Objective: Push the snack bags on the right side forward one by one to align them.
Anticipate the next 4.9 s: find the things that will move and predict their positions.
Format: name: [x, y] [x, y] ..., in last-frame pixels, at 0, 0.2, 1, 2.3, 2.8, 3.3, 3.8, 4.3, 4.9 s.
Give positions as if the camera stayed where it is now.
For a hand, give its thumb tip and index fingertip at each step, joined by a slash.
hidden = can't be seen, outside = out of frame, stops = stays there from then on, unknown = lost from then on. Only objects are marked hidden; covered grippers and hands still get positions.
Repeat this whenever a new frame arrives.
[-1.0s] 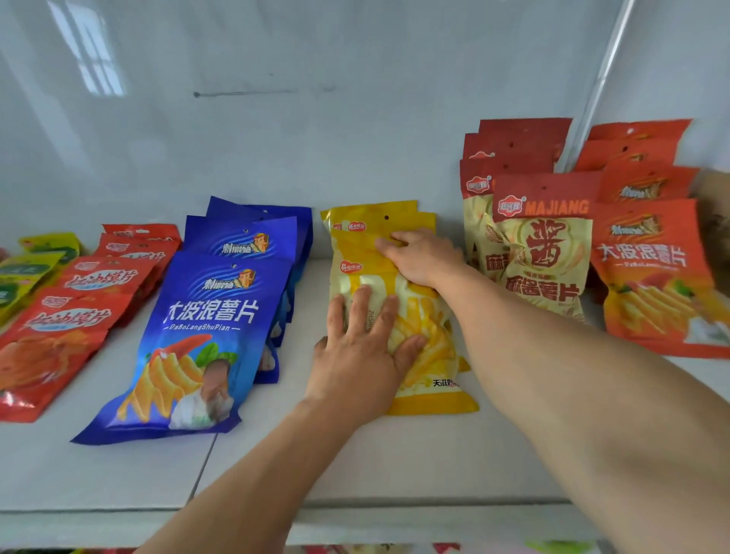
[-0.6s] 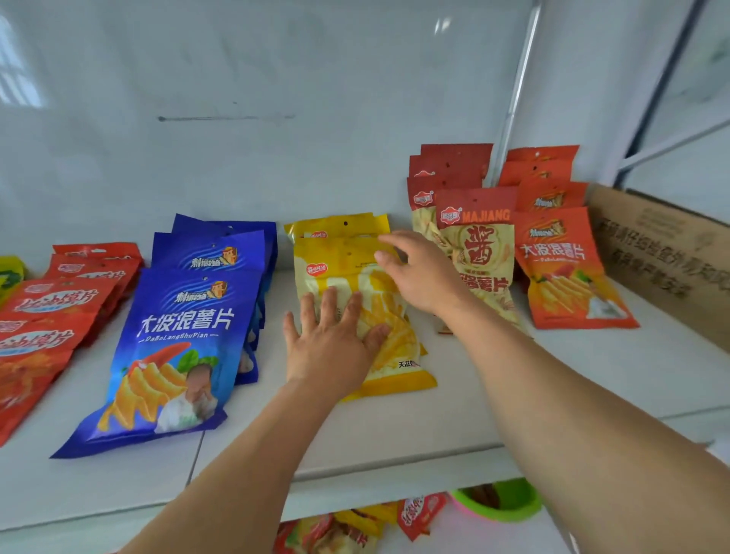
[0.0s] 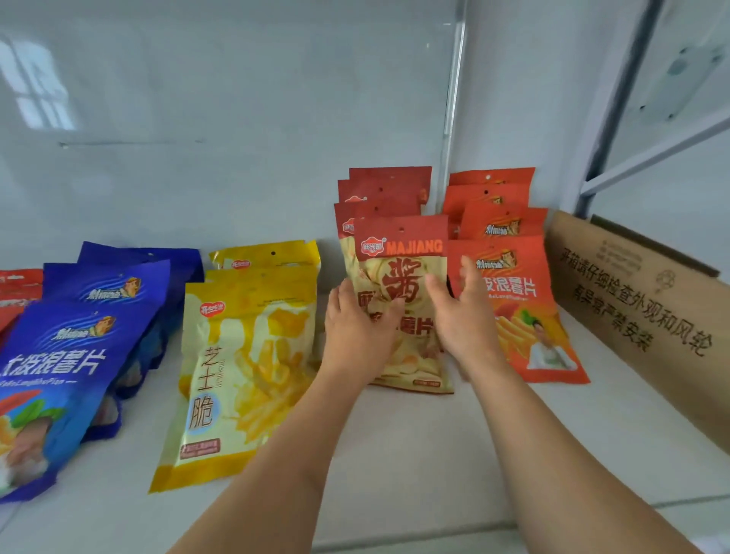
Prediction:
red and cream Majiang chip bags: [401, 306] [405, 306] [393, 305] [403, 325] [398, 332] stops
orange wavy chip bags: [516, 308] [516, 308] [516, 308] [516, 308] [516, 308] [516, 308] [521, 333] [518, 306] [508, 310]
left hand: [402, 298]/[344, 275] [391, 276]/[341, 287] [387, 254]/[360, 270] [426, 320]/[394, 285] [426, 322]/[388, 292] [434, 313]/[390, 278] [514, 307]/[456, 279] [503, 282]/[449, 257] [498, 270]/[467, 269]
right hand: [426, 269]/[459, 253] [421, 266]/[442, 259] [400, 251]/[411, 261] [365, 250]/[368, 230] [363, 257]/[367, 243] [431, 238]/[435, 223] [532, 274]/[559, 272] [521, 263]/[539, 260] [515, 264]/[522, 268]

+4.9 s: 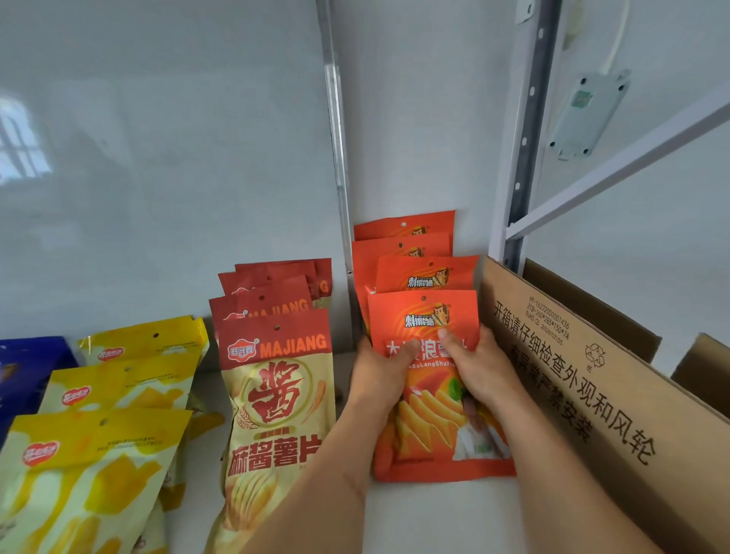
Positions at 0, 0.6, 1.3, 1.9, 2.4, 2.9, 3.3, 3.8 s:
orange wavy chip bags: [433, 386] [437, 384] [432, 371] [445, 383] [444, 403] [439, 405] [442, 409] [449, 418]
left hand: [418, 337]/[390, 333] [411, 322]/[391, 327] [404, 307]/[389, 319] [409, 303]/[406, 329] [416, 326]/[368, 294] [425, 345]/[389, 320] [416, 337]/[380, 319] [434, 393]/[382, 366]
right hand: [441, 327]/[456, 326] [439, 327]/[454, 324] [440, 312]/[448, 314] [453, 310]/[464, 315] [442, 332]/[459, 338] [426, 316]/[458, 333] [430, 317]/[465, 334] [454, 341]/[476, 353]

